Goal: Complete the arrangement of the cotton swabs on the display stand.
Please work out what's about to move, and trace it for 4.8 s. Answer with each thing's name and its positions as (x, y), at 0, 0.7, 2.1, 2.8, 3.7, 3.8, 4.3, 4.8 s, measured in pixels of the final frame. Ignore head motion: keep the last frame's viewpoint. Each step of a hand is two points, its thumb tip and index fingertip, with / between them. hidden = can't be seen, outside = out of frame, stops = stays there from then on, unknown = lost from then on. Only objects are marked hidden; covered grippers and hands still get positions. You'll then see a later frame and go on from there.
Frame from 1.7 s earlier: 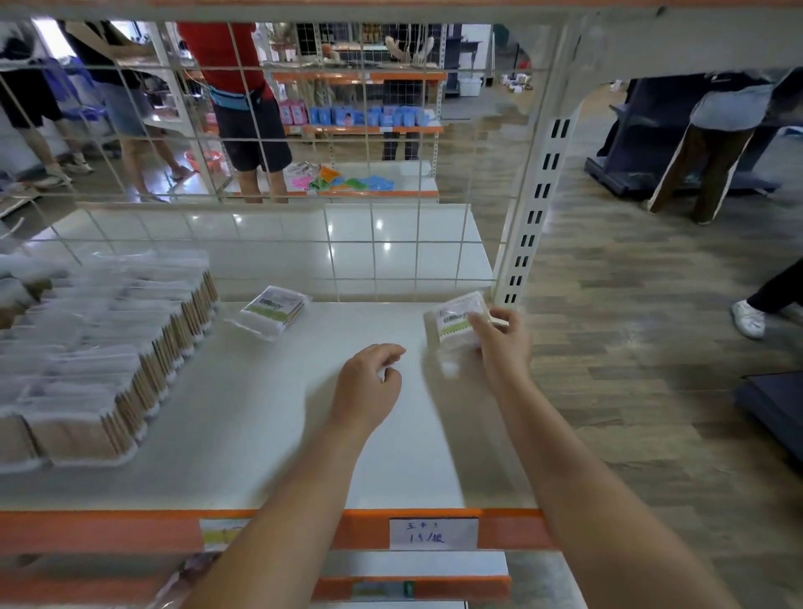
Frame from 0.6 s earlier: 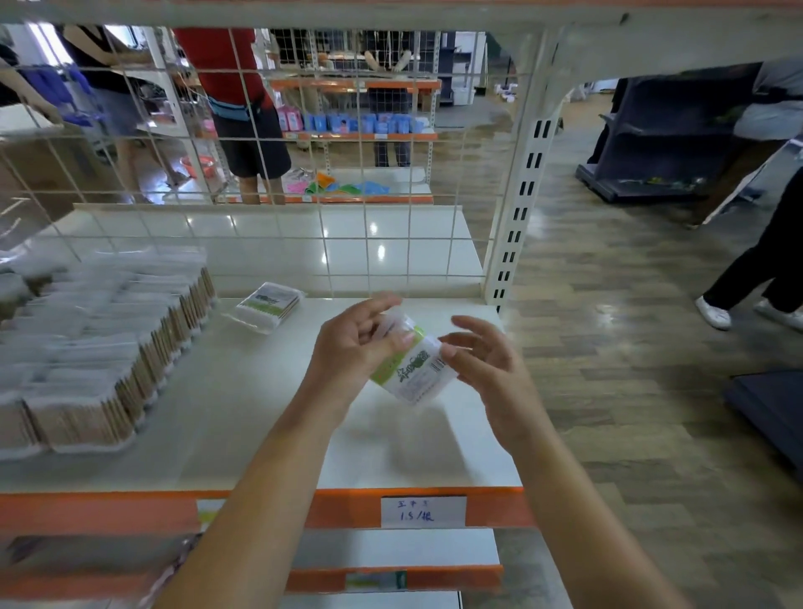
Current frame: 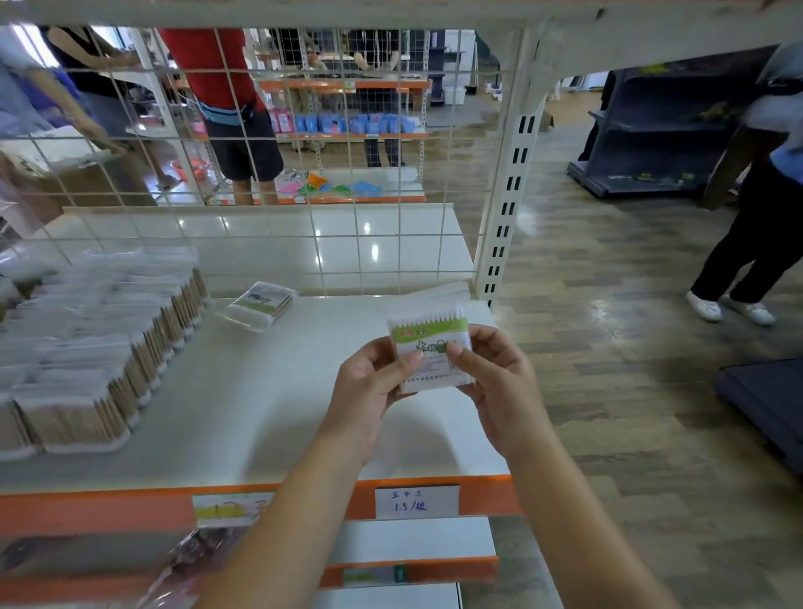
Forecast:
flat cotton swab packet with green label: (430, 344) (425, 361) (93, 419) (67, 431) (38, 433) (45, 445) stops
left hand: (428, 358)/(424, 343) (428, 371)/(412, 354) outside outside/(9, 399) outside/(3, 383) outside/(1, 365) (78, 384)/(109, 374) (86, 373)/(112, 376)
right hand: (448, 351)/(450, 337) (442, 359)/(444, 345) (82, 421)/(80, 387) (47, 432)/(78, 393) (2, 431)/(78, 369) (25, 393)/(80, 353) (251, 295)/(258, 292) (253, 296)/(260, 282)

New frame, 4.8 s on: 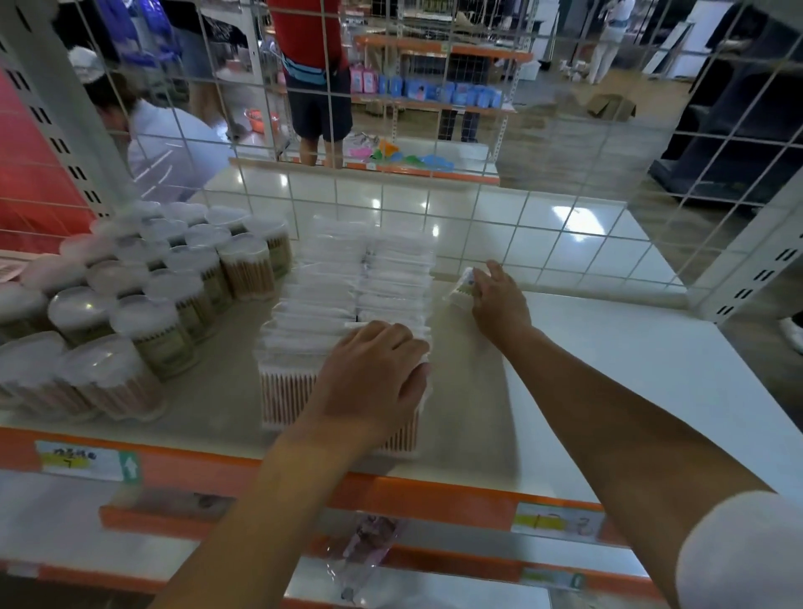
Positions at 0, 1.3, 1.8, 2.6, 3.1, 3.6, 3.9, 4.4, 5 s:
flat cotton swab packet with green label: (465, 288) (485, 344) (459, 352) (414, 385) (413, 412) (395, 410) (342, 414) (305, 406) (323, 405)
left hand: (423, 360)/(419, 361) (396, 342)/(402, 338) (430, 362)/(406, 312) (379, 433)/(377, 371) (388, 453)/(390, 403) (366, 447)/(329, 357) (315, 432)/(298, 379) (274, 425)/(257, 380) (305, 423)/(309, 373)
right hand: (477, 284)/(474, 269) (474, 327)/(507, 328) (471, 373)/(497, 332) (418, 415)/(452, 366) (431, 414)/(404, 393) (390, 420)/(406, 392) (342, 431)/(350, 401) (379, 419)/(373, 378) (362, 407)/(371, 371)

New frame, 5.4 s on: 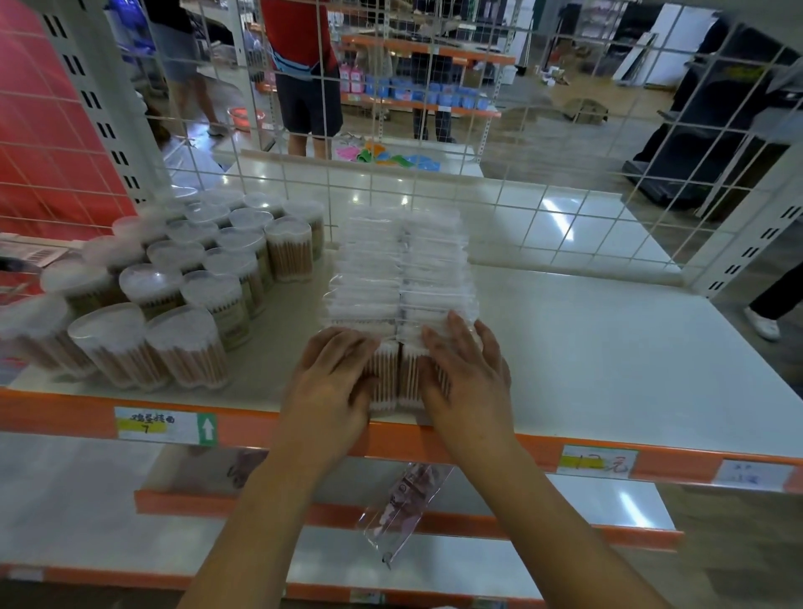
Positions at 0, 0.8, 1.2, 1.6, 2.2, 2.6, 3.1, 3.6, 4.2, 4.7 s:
flat cotton swab packet with green label: (378, 372) (396, 372) stops
heart-shaped cotton swab tub: (46, 337) (46, 337) (46, 337) (46, 337) (46, 337) (36, 336) outside outside outside outside
left hand: (369, 372)/(369, 341) (426, 348)/(413, 313) (394, 337)/(378, 297) (174, 320)/(187, 265) outside outside/(4, 306) outside outside outside outside
right hand: (424, 362)/(422, 323) (452, 349)/(437, 300) (421, 344)/(400, 285) (187, 322)/(229, 262) (25, 328)/(60, 275) (37, 333)/(56, 287) outside/(26, 293) outside outside outside

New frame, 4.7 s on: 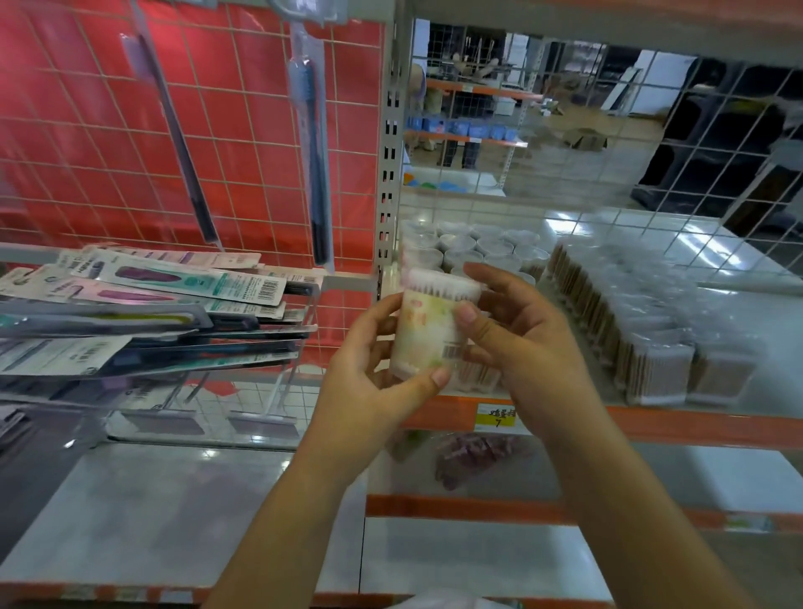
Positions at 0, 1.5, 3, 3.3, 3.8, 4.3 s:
heart-shaped cotton swab tub: (432, 326) (421, 344) (448, 311) stops
heart-shaped cotton swab tub: (467, 361) (467, 361) (483, 355) (482, 357) (479, 356) (464, 394)
left hand: (452, 375)/(418, 293) (410, 389)/(412, 348) (465, 394)/(460, 366) (464, 391)/(465, 352) (459, 366)/(463, 347) (451, 390)/(477, 377)
right hand: (458, 315)/(457, 266) (411, 358)/(422, 315) (482, 345)/(478, 305) (482, 340)/(482, 305) (480, 336)/(490, 304) (465, 356)/(469, 326)

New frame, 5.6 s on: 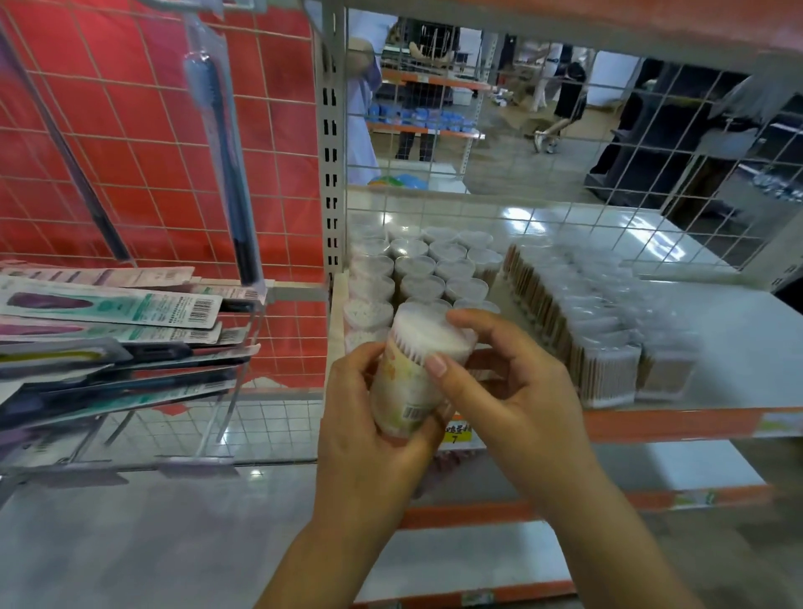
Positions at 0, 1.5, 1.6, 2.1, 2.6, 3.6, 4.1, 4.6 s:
heart-shaped cotton swab tub: (418, 370) (424, 369) (424, 369) (426, 369) (425, 366) (441, 359) (441, 359) hidden
heart-shaped cotton swab tub: (501, 350) (501, 350) (501, 350) (501, 350) (501, 350) (485, 363) (515, 325) (469, 322)
left hand: (456, 410)/(400, 344) (382, 373)/(378, 350) (380, 373)/(379, 349) (378, 368)/(381, 354) (381, 372)/(383, 349) (432, 371)/(436, 359) (467, 342)/(462, 304) (421, 340)/(444, 318)
right hand: (427, 365)/(439, 316) (420, 378)/(427, 344) (421, 379)/(426, 344) (426, 387)/(425, 354) (429, 375)/(426, 351) (491, 375)/(490, 345) (514, 332)/(536, 290) (485, 317)/(496, 268)

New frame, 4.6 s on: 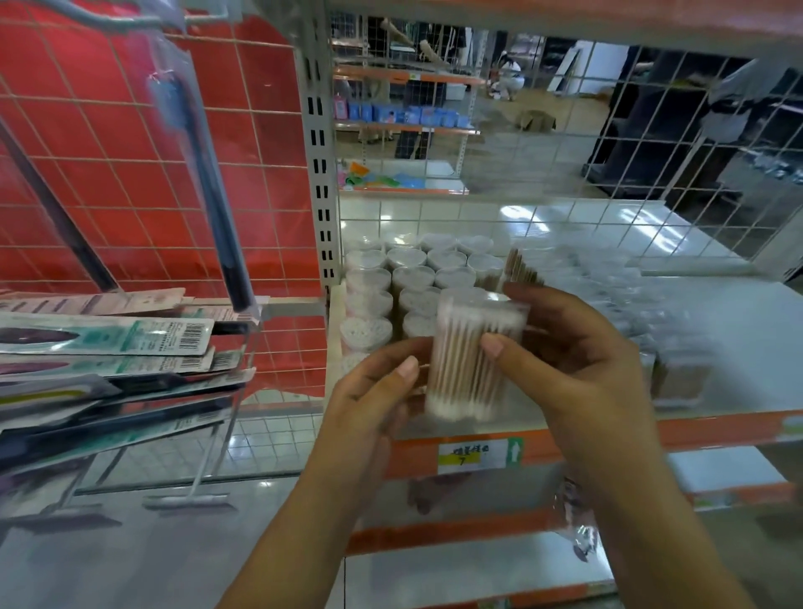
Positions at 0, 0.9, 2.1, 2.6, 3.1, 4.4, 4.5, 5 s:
heart-shaped cotton swab tub: (473, 355) (437, 363) (437, 383) (452, 368) (477, 380) (492, 386) stops
left hand: (422, 369)/(445, 344) (465, 391)/(434, 344) (458, 453)/(414, 354) (488, 428)/(433, 336) (506, 437)/(464, 335) (382, 377)/(377, 366) (397, 365)/(390, 353) (458, 283)/(451, 271)
right hand: (489, 346)/(499, 291) (473, 378)/(474, 323) (474, 394)/(464, 340) (490, 378)/(481, 324) (471, 429)/(511, 320) (493, 401)/(521, 347) (516, 374)/(534, 327) (495, 271)/(492, 243)

